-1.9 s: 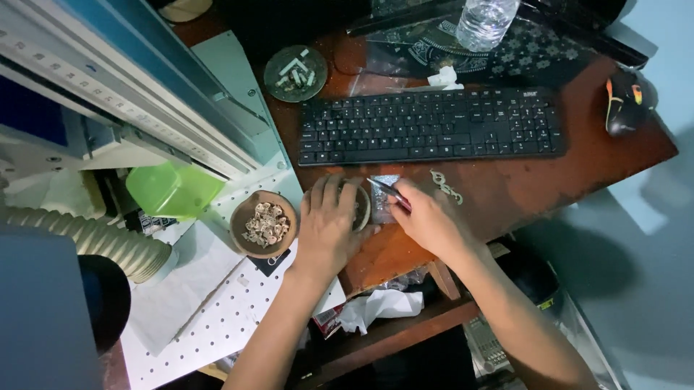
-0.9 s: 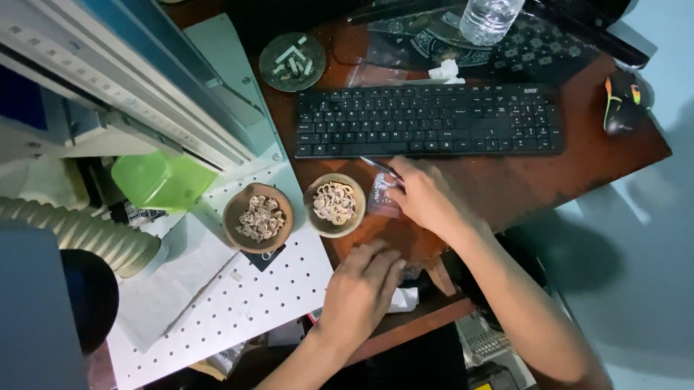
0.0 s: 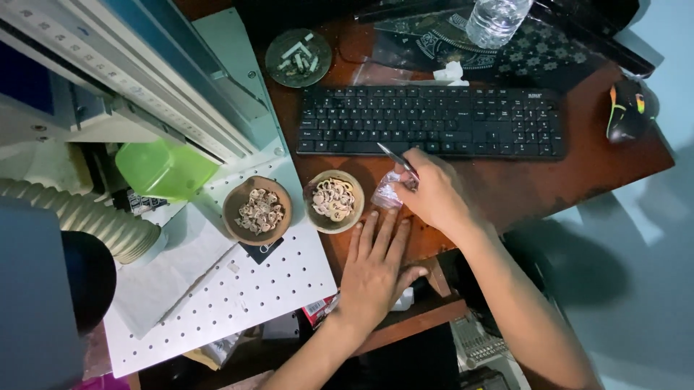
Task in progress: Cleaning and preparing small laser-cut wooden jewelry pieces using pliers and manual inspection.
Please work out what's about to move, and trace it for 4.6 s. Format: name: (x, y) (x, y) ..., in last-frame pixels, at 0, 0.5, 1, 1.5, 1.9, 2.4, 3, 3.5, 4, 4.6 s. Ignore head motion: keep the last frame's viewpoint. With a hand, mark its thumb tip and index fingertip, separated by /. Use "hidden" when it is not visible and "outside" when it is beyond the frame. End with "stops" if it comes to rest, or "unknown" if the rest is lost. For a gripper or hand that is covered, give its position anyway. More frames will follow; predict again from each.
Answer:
red-handled pliers: (402, 163) (382, 178) (380, 184) (378, 175) (386, 181) (413, 178) (425, 197) (452, 187) (408, 169) (399, 168)
small clear bag of blue beads: (388, 192) (384, 200) (391, 200) (389, 199) (391, 201) (404, 199) (394, 204) (407, 196) (401, 197) (392, 193)
left hand: (429, 269)/(405, 221) (432, 271)/(403, 220) (429, 272)/(403, 222) (430, 270)/(403, 223) (393, 245)/(384, 223) (403, 208)/(405, 211) (386, 211)/(390, 223) (406, 213)/(400, 210) (412, 209)/(411, 236) (412, 240)/(401, 220)
right hand: (397, 184)/(402, 175) (388, 195)/(386, 190) (386, 193)/(387, 198) (387, 186)/(385, 195) (387, 191)/(394, 197) (405, 198)/(408, 190) (410, 218)/(424, 188) (434, 196)/(449, 177) (408, 191)/(409, 177) (395, 176)/(396, 159)

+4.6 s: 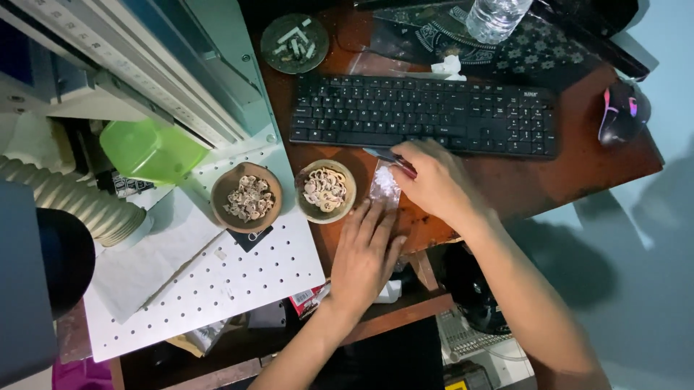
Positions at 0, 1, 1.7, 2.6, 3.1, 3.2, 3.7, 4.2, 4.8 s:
red-handled pliers: (393, 159) (388, 163) (387, 166) (389, 160) (390, 160) (389, 161) (391, 162) (418, 155) (420, 207)
left hand: (403, 232)/(392, 212) (403, 239)/(395, 215) (403, 240)/(395, 216) (403, 239)/(396, 218) (403, 240)/(395, 219) (403, 239)/(395, 218) (403, 241)/(397, 219) (393, 284)/(403, 276) (325, 200)/(330, 196)
right hand: (389, 168)/(390, 150) (388, 187)/(387, 158) (387, 185)/(383, 160) (388, 177)/(386, 156) (389, 176)/(386, 154) (390, 179)/(387, 158) (388, 182)/(388, 157) (410, 168)/(418, 150) (408, 221)/(411, 212)

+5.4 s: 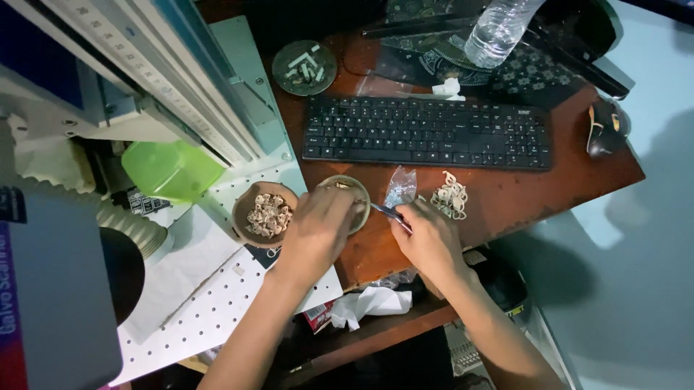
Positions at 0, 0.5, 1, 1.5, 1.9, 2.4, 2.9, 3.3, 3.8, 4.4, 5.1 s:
red-handled pliers: (394, 216) (395, 209) (403, 208) (398, 210) (412, 216) (405, 214) (419, 210) (421, 222) (436, 242) (443, 248) (444, 258)
small wooden ring-shaped piece: hidden hidden hidden hidden (355, 227) (356, 227) (359, 219) (365, 222) (376, 234) (380, 246) (391, 284)
left hand: (353, 209)/(362, 202) (350, 222)/(358, 210) (346, 224)/(345, 208) (345, 223)/(344, 211) (357, 228)/(353, 221) (348, 226)/(342, 217) (350, 225)/(350, 212) (361, 232)/(355, 217) (373, 244)/(370, 230) (371, 252)/(367, 240) (379, 291)/(368, 273)
right hand: (393, 217)/(395, 203) (396, 221)/(398, 210) (399, 223)/(400, 215) (399, 225)/(398, 214) (404, 225)/(408, 216) (404, 219)/(408, 214) (407, 222)/(408, 214) (398, 236)/(398, 222) (392, 249)/(401, 235) (399, 256)/(410, 244) (408, 287)/(415, 270)

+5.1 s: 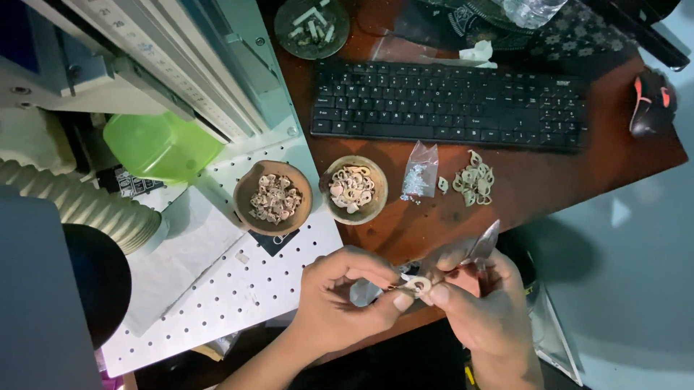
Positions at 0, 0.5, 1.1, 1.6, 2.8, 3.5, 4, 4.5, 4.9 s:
red-handled pliers: (478, 256) (476, 268) (465, 238) (510, 243) (491, 238) (526, 342) (526, 355) (518, 345) (526, 338)
small wooden ring-shaped piece: (418, 286) (413, 273) (417, 252) hidden hidden hidden hidden hidden hidden
small wooden cut-out pendant piece: hidden hidden hidden hidden (417, 216) (443, 281) (448, 288) stops
left hand: (406, 295)/(394, 275) (410, 279)/(399, 267) (414, 257)/(414, 247) (455, 201)/(478, 190) (412, 227)/(412, 215) (431, 290)/(442, 275) (441, 301)/(448, 289) (441, 302)/(447, 290) (436, 296)/(444, 289)
right hand: (436, 287)/(444, 269) (424, 279)/(435, 266) (426, 254)/(433, 240) (470, 246)/(481, 242) (445, 250)/(459, 237) (455, 299)/(483, 288) (453, 306)/(484, 287) (445, 308)/(471, 280) (453, 304)/(478, 277)

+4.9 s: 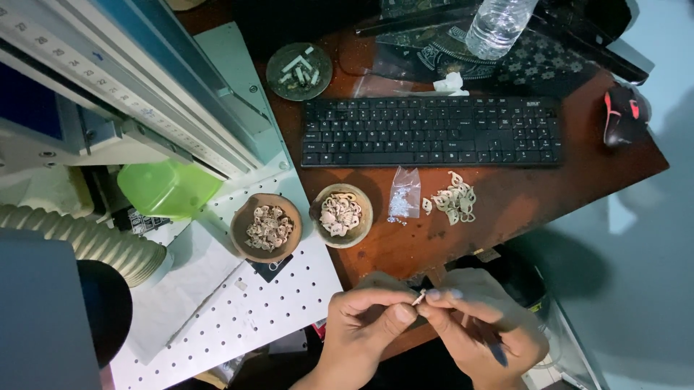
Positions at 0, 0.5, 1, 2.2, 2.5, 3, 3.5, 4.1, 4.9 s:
red-handled pliers: (491, 342) (483, 272) (487, 256) (507, 308) (496, 326) (490, 334) (489, 342) (493, 347) (502, 347)
small wooden cut-out pendant piece: (419, 298) (432, 287) (446, 293) (423, 300) (422, 328) (430, 341) (428, 345) (429, 347) (437, 353)
left hand: (410, 308)/(418, 300) (420, 302)/(425, 284) (443, 302)/(456, 276) (425, 313)/(425, 282) (426, 343)/(414, 310) (435, 361)/(423, 324) (435, 368)/(421, 330) (434, 368)/(423, 332) (443, 375)/(432, 337)
right hand: (427, 314)/(444, 287) (429, 295)/(441, 248) (458, 289)/(440, 239) (509, 308)/(505, 337) (497, 333)/(524, 341) (488, 346)/(528, 354) (490, 351)/(532, 369) (487, 365)/(532, 366) (509, 365)/(553, 366)

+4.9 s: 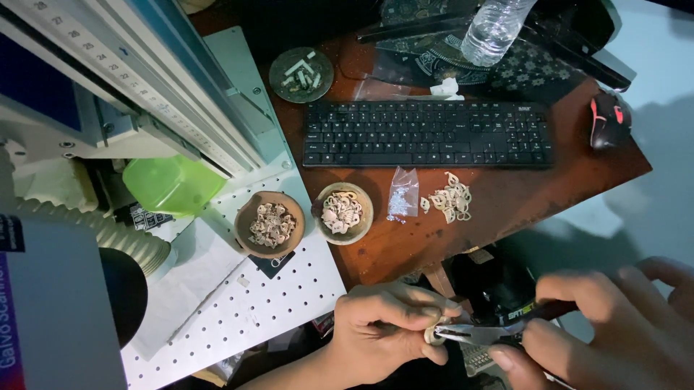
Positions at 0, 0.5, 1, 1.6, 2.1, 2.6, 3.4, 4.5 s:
small wooden cut-out pendant piece: (435, 334) (441, 340) (447, 341) (434, 338) (434, 343) (433, 345) (436, 353) (424, 351)
left hand: (440, 355)/(430, 319) (443, 360)/(437, 325) (443, 355)/(448, 324) (426, 345)/(443, 319) (428, 351)/(442, 325) (427, 350)/(441, 326) (431, 361)/(439, 335) (411, 358)/(419, 330)
right hand: (502, 350)/(542, 350) (503, 355)/(535, 343) (518, 338)/(555, 340) (509, 340)/(536, 343) (499, 342)/(532, 344) (501, 354)/(535, 347) (501, 364)/(529, 341) (506, 339)/(540, 347)

